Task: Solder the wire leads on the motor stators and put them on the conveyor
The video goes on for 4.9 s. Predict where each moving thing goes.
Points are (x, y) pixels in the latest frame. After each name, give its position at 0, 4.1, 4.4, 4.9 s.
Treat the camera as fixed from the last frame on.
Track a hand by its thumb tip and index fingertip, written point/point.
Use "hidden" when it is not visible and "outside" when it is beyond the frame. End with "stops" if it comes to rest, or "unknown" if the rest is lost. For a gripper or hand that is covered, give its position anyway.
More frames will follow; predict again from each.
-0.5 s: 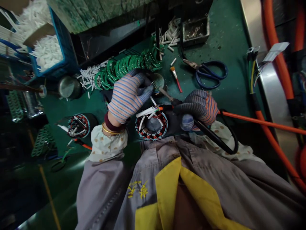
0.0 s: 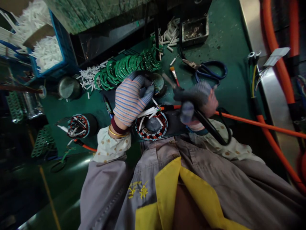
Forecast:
soldering iron with black cord: (182, 96) (181, 95) (212, 80) (203, 52)
left hand: (153, 86)/(148, 88) (146, 87)/(145, 90) (148, 84)/(146, 86) (151, 82)/(151, 70)
right hand: (164, 100)/(163, 96) (171, 111)/(162, 109) (206, 82)/(188, 80) unknown

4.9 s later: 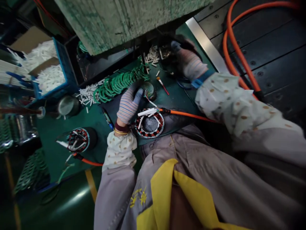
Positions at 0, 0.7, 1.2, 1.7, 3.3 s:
soldering iron with black cord: (176, 64) (167, 49) stops
motor stator with orange cable: (150, 123) (150, 123) (150, 123) hidden (275, 67)
blue and black marker pen: (108, 119) (108, 119) (108, 119) (108, 117) (122, 110)
small curved green circuit board: (145, 93) (150, 95) (151, 97) hidden hidden
left hand: (144, 89)/(142, 82) (141, 87)/(143, 88) (142, 87)/(147, 87) (115, 117)/(108, 116) (98, 99)/(95, 100)

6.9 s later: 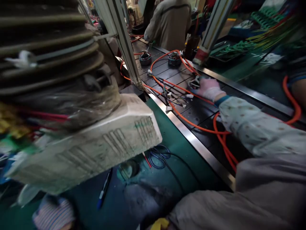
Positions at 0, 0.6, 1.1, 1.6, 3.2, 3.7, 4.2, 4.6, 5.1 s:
motor stator with orange cable: (195, 85) (244, 115) (181, 196) (147, 223) (151, 214) (143, 207) stops
left hand: (66, 195)/(73, 194) (73, 192)/(58, 207) (79, 178)/(76, 179) (110, 156)/(112, 150) (147, 206)/(145, 202) (119, 218)/(124, 199) (115, 206)/(119, 186) (124, 211)/(124, 191) (136, 217)/(136, 196)
right hand: (189, 84)/(202, 86) (266, 97)/(236, 101) (190, 186)/(182, 174) (174, 194)/(166, 184) unknown

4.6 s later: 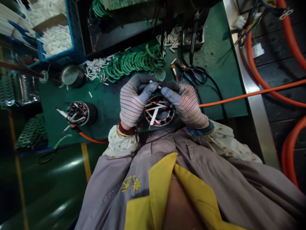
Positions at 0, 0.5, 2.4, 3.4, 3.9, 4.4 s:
soldering iron with black cord: (195, 29) (195, 29) (218, 28) (182, 97) (180, 99) (178, 101)
left hand: (161, 83)/(153, 84) (171, 91)/(163, 92) (169, 90)/(158, 95) (161, 85)/(156, 82) (157, 88)/(154, 84) (158, 86)/(153, 85)
right hand: (157, 87)/(158, 94) (160, 103)/(157, 103) (197, 40)/(192, 42) (174, 102)/(170, 103) unknown

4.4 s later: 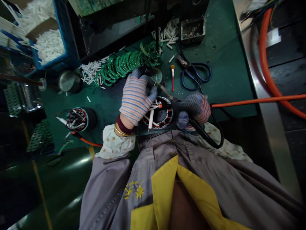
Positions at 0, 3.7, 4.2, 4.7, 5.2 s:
soldering iron with black cord: (178, 103) (179, 102) (175, 87) (171, 86) hidden
left hand: (155, 89)/(150, 87) (153, 84)/(149, 86) (153, 82)/(152, 84) (153, 80)/(151, 83) (151, 79)/(152, 82)
right hand: (168, 110)/(165, 107) (170, 111)/(166, 108) (161, 85)/(156, 77) (161, 84)/(155, 77) unknown

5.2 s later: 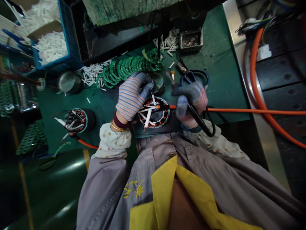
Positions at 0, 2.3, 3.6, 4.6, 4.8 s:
left hand: (153, 82)/(154, 85) (151, 85)/(152, 85) (150, 85)/(149, 82) (153, 81)/(153, 80) (153, 81)/(156, 78)

